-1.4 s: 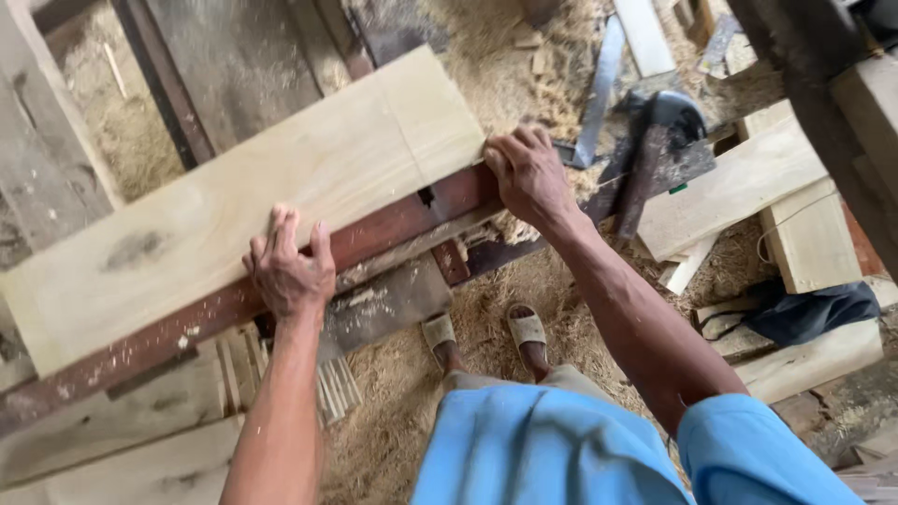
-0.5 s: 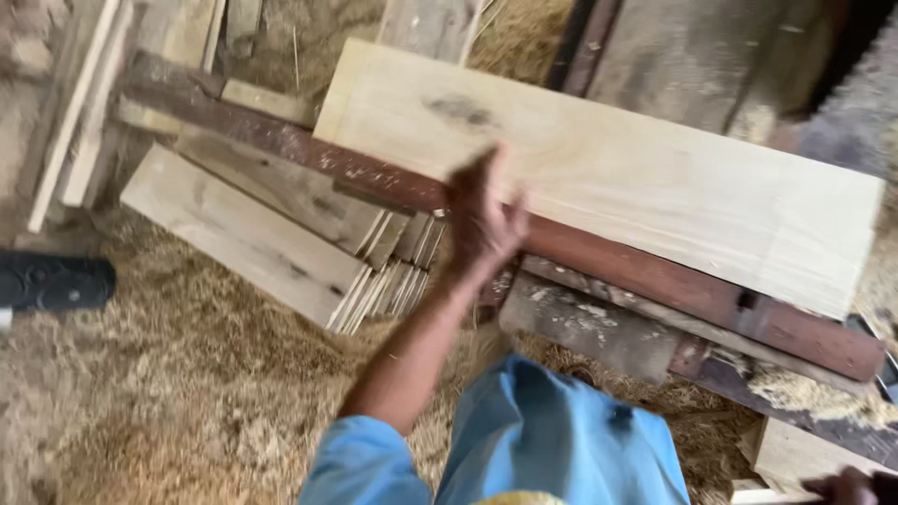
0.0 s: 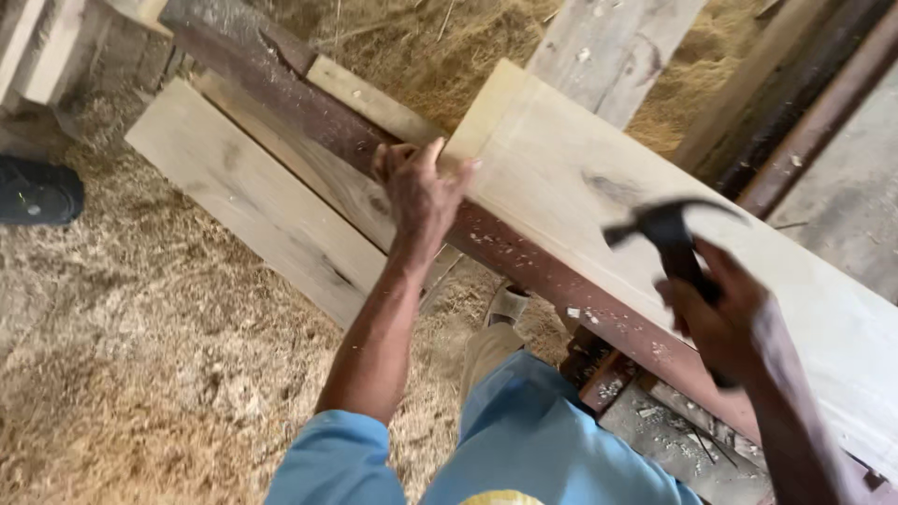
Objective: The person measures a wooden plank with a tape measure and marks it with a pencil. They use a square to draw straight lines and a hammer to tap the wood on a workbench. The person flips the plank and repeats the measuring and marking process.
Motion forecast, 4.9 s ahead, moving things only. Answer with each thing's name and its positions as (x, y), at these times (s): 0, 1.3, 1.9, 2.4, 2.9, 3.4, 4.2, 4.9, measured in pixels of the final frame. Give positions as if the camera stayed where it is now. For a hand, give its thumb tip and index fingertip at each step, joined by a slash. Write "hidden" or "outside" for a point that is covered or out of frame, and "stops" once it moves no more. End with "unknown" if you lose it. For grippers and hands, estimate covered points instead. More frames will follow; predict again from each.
wide pale wooden plank with dark knot: (688, 252) (688, 252) (688, 252) (695, 260) (722, 270) (718, 286) (724, 288) (731, 296)
claw hammer: (683, 267) (483, 111) (799, 480) outside outside outside stops
left hand: (472, 163)/(442, 148) (476, 177)/(449, 165) (571, 200)/(564, 160) (799, 420)/(830, 376) (781, 375)/(801, 352) (796, 381)/(815, 360) (798, 385)/(817, 362) (804, 391)/(819, 370)
right hand: (666, 286)/(680, 242) (496, 142)/(495, 97) (742, 453)/(734, 440) outside outside outside outside outside

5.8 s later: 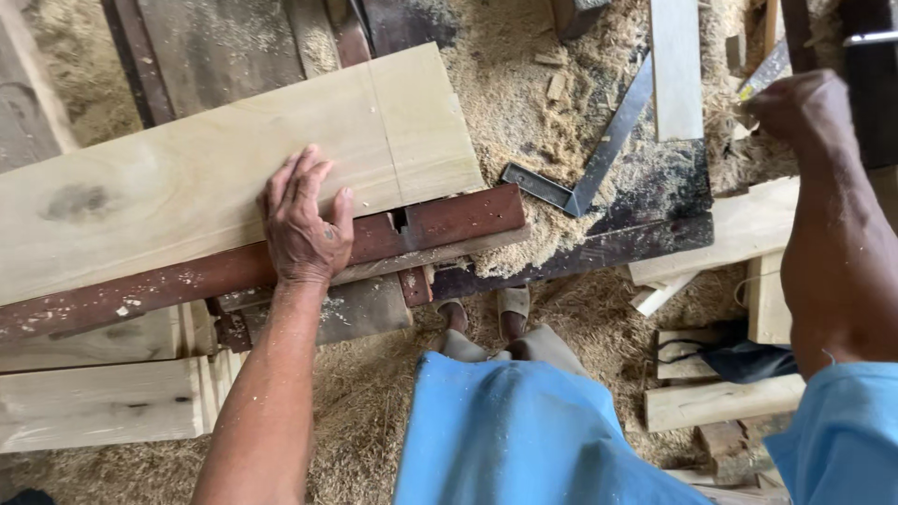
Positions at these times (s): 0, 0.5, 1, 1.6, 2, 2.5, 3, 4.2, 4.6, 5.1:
wide pale wooden plank with dark knot: (224, 175) (215, 186) (214, 183) (211, 176) (255, 162) (259, 155) (204, 185) (191, 147) (205, 193) (247, 183)
wooden saw sled with reddish-brown fence: (217, 274) (217, 274) (217, 274) (217, 274) (217, 274) (217, 274) (176, 281) (144, 258) (141, 299) (87, 302)
long thin grey-white strip: (676, 63) (674, 5) (675, 19) stops
left hand: (342, 190)/(325, 162) (344, 188)/(327, 162) (343, 190)/(327, 161) (350, 179)/(332, 155) (363, 167)/(333, 140) (359, 194)/(332, 167) (238, 215)/(215, 200) (224, 184)/(203, 172) (257, 233)/(229, 214) (254, 240)/(209, 219)
right hand: (752, 98)/(757, 93) (654, 72)/(694, 40) (618, 114)/(666, 72) (566, 186)/(566, 181) (476, 129)/(490, 132) (504, 129)/(512, 136) (489, 159)/(497, 146) (472, 110)/(477, 104) (491, 148)/(507, 158) (505, 91)/(523, 114)

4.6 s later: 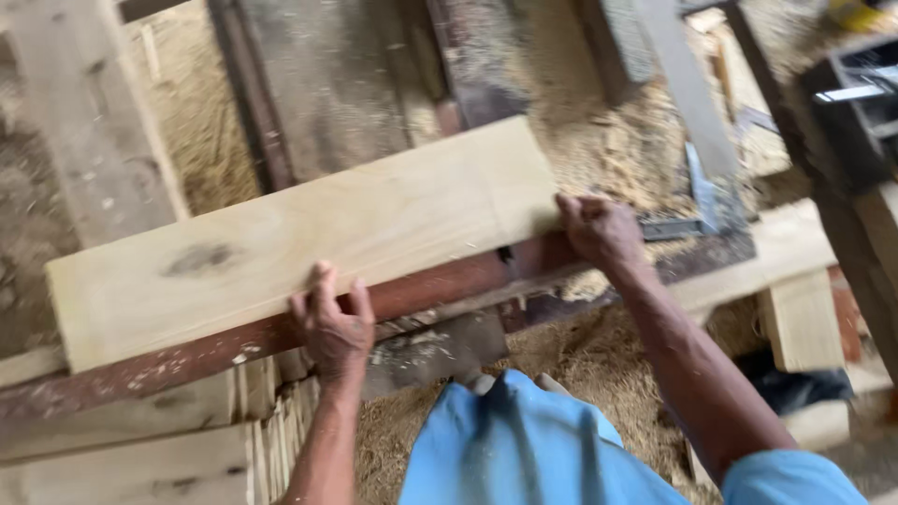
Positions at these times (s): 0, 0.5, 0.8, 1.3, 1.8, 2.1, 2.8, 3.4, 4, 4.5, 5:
wide pale wooden plank with dark knot: (309, 245) (342, 239) (321, 247) (316, 242) (314, 217) (312, 202) (306, 183) (300, 172) (302, 153) (305, 135) (296, 126)
wooden saw sled with reddish-brown fence: (281, 334) (256, 330) (256, 330) (293, 338) (299, 324) (294, 303) (280, 282) (271, 271) (265, 247) (260, 230) (247, 211)
left hand: (354, 279)/(326, 264) (355, 284)/(318, 266) (357, 284)/(321, 264) (344, 282)/(319, 268) (330, 254)/(310, 247) (328, 236)/(308, 227) (321, 217)/(302, 213) (321, 202)/(301, 196) (316, 186)/(297, 181) (309, 176)/(292, 170) (305, 160)/(289, 158)
right hand: (560, 194)/(565, 204) (562, 151)/(569, 170) (538, 162)/(556, 180) (572, 221)/(567, 219) (557, 192)/(553, 201) (552, 169)/(549, 178) (544, 153)/(548, 176) (538, 134)/(539, 150) (535, 119)/(536, 142) (531, 103)/(526, 114) (527, 93)/(530, 107)

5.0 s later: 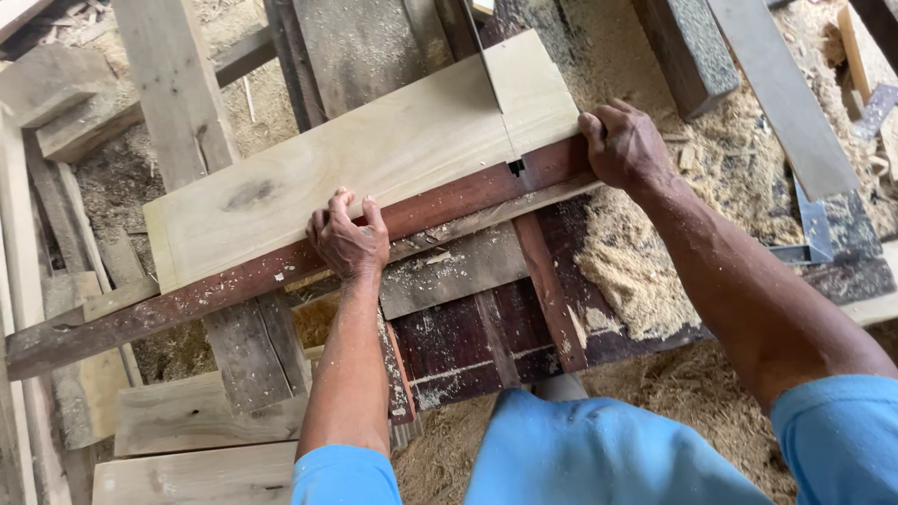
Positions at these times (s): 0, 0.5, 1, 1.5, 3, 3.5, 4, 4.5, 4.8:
wide pale wooden plank with dark knot: (358, 166) (351, 150) (348, 138) (322, 135) (385, 273) (375, 275) (383, 274) (376, 271) (373, 274)
wooden saw sled with reddish-brown fence: (309, 258) (302, 243) (301, 231) (294, 217) (342, 361) (337, 363) (333, 366) (331, 350) (327, 354)
short pale wooden offcut: hidden hidden hidden (507, 37) hidden hidden hidden (500, 98) (500, 98)
left hand: (366, 197)/(352, 196) (363, 185)/(348, 181) (357, 173)/(345, 172) (356, 156)/(340, 153) (404, 305)/(385, 295) (280, 231)/(251, 226) (253, 256)/(251, 260) stops
right hand: (586, 114)/(591, 126) (580, 93)/(581, 105) (576, 82)/(576, 94) (556, 50)/(554, 62) unknown

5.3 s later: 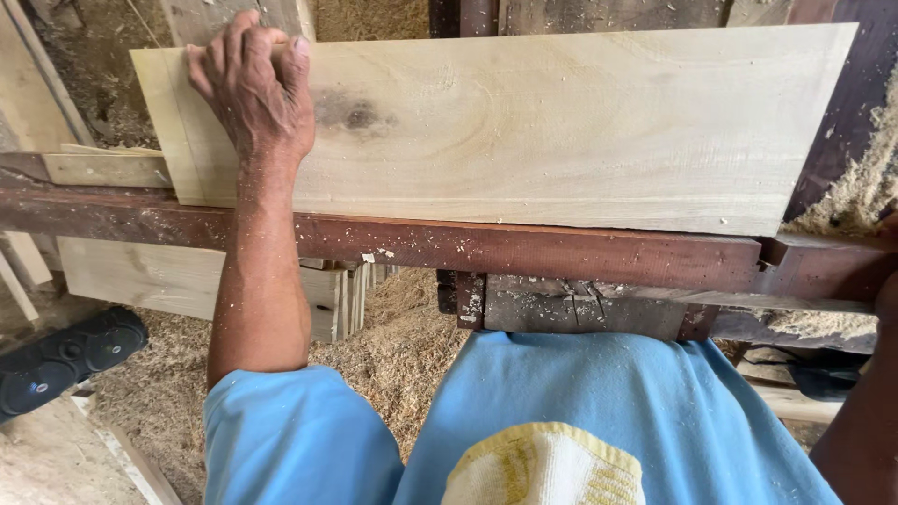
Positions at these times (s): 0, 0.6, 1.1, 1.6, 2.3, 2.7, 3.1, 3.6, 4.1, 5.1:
wide pale wooden plank with dark knot: (491, 129) (481, 115) (556, 14) (565, 211) (526, 446) (510, 438) (466, 411) (439, 391) (471, 299) (555, 237)
wooden saw sled with reddish-brown fence: (407, 243) (402, 223) stops
left hand: (297, 44)/(283, 46) (309, 151)/(249, 125) (442, 314)/(410, 286) (580, 354)/(553, 322) outside/(480, 451) outside/(457, 443) outside/(445, 446) outside/(437, 470) (504, 411)/(508, 359) (445, 298)/(323, 282)
right hand: (873, 210)/(852, 208) (778, 170)/(788, 179) outside/(864, 99) outside/(869, 320) outside outside outside (615, 491)/(600, 451) (665, 382)/(634, 359) (818, 374)/(837, 338)

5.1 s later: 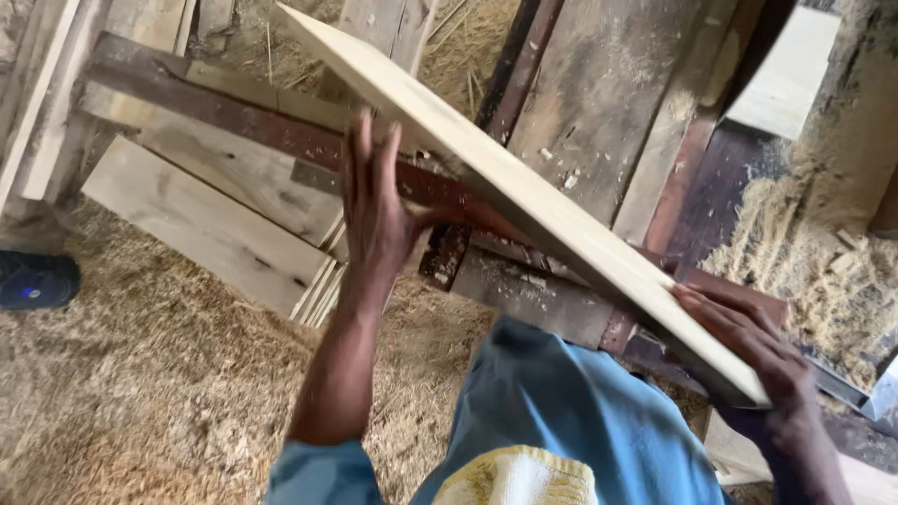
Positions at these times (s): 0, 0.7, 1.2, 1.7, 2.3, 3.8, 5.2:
wide pale wooden plank with dark knot: (526, 210) (504, 125) (498, 147) (505, 157) (484, 144) (524, 95) (541, 24)
wooden saw sled with reddish-brown fence: (421, 185) (421, 185) (421, 185) (421, 185) (421, 185) (475, 152) (515, 88)
left hand: (452, 188)/(395, 126) (519, 74)/(470, 66) (508, 99)/(472, 83) (498, 90)/(474, 66) (498, 84)/(482, 67) (603, 225)/(596, 156) (630, 154)/(622, 91)
right hand: (680, 352)/(687, 304) (732, 230)/(727, 242) (698, 233)/(697, 236) (690, 230)/(688, 236) (690, 233)/(685, 241) (800, 229)/(785, 246) (831, 158)/(817, 177)

